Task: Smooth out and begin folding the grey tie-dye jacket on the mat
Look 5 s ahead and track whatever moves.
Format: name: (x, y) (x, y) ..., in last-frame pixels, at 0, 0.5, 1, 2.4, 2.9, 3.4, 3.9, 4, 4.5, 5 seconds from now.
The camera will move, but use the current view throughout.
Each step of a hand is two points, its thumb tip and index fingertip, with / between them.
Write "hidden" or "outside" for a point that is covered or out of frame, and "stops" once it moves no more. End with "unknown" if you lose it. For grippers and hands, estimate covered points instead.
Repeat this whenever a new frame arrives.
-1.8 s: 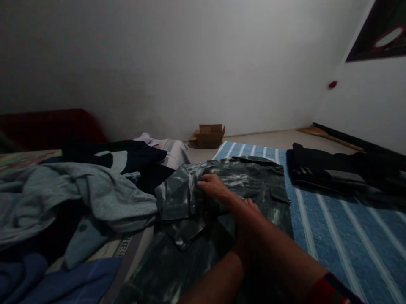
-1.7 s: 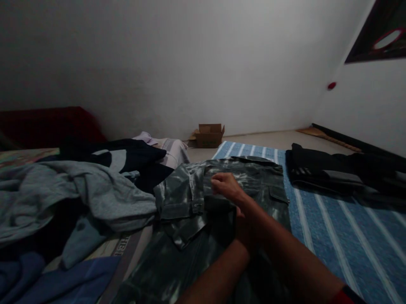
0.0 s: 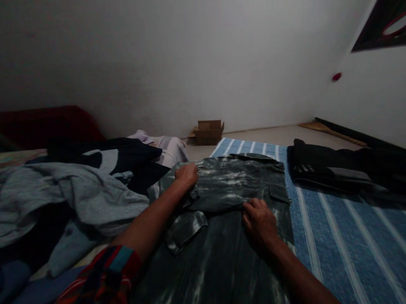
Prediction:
grey tie-dye jacket: (219, 221) (219, 217) (220, 221) (212, 217) (213, 213) (217, 210) stops
left hand: (194, 174)/(194, 173) (204, 161)/(203, 161) (236, 210)/(237, 212) (240, 221)/(245, 213) (244, 218)/(245, 216) (256, 216)/(250, 212) (254, 218)/(252, 216) (254, 218)/(251, 216) (255, 210)/(251, 213) (264, 204)/(255, 187)
right hand: (246, 212)/(243, 212) (246, 212)/(242, 213) (247, 212)/(243, 213) (247, 207)/(244, 212) (254, 187)/(249, 189) (249, 167)/(248, 166) stops

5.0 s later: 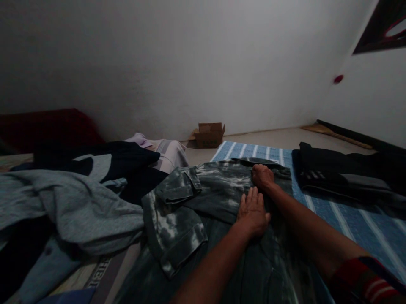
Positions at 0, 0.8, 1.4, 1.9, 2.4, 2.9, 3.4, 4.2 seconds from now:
grey tie-dye jacket: (221, 220) (221, 219) (222, 218) (222, 219) (220, 221) (223, 221) (221, 223) outside
left hand: (271, 215)/(261, 194) (273, 217)/(261, 193) (272, 215)/(256, 193) (269, 219)/(251, 195) (267, 226)/(248, 205) (188, 198)/(190, 180) (174, 173)/(175, 171) (242, 226)/(242, 250)
right hand: (254, 170)/(254, 172) (250, 176)/(248, 179) (246, 182)/(243, 179) (247, 183)/(244, 180) (240, 190)/(245, 178) (238, 190)/(245, 178) (237, 193)/(245, 179) unknown

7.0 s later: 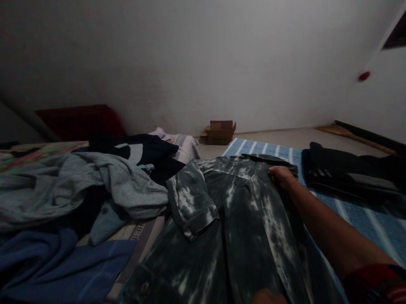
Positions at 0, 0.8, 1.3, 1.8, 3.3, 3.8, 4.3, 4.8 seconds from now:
grey tie-dye jacket: (233, 215) (235, 209) (234, 210) (232, 212) (229, 215) (227, 203) (227, 202) (227, 199)

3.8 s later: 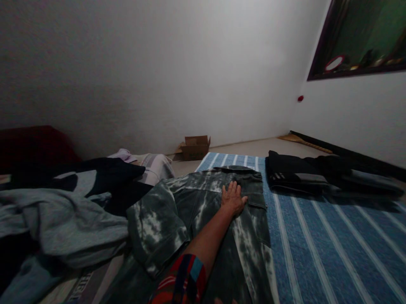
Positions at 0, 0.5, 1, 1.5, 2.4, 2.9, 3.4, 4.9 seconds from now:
left hand: (247, 196)/(241, 187) (245, 191)/(242, 192) (243, 190)/(241, 191) (241, 190)/(240, 189) (234, 178)/(234, 177) (232, 179)/(233, 178) (232, 179)/(232, 178) (239, 188)/(237, 182)

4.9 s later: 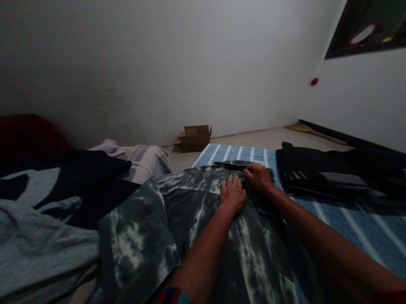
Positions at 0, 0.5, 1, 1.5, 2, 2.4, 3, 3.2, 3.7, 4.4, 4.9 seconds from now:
grey tie-dye jacket: (202, 226) (202, 227) (204, 241) (207, 248) (207, 266) outside (198, 303) (196, 299) (194, 295) (193, 282) (193, 282)
left hand: (245, 189)/(242, 181) (246, 190)/(243, 180) (250, 189)/(245, 181) (254, 188)/(247, 180) (257, 195)/(250, 187) outside/(273, 288) outside outside outside outside outside/(167, 278)
right hand: (246, 171)/(245, 173) (245, 181)/(241, 182) (249, 269)/(240, 249) outside outside outside outside outside outside outside outside

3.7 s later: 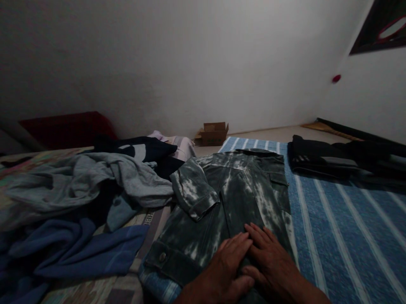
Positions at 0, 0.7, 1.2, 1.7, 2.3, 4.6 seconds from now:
left hand: (249, 289)/(254, 241) (232, 256)/(234, 225) (207, 225)/(210, 204) (204, 215)/(210, 199) (187, 188)/(193, 184) (190, 192)/(192, 193)
right hand: (246, 269)/(237, 240) (245, 269)/(237, 245) (243, 268)/(237, 245) (238, 274)/(235, 253) (237, 275)/(233, 255) (231, 239)/(225, 230)

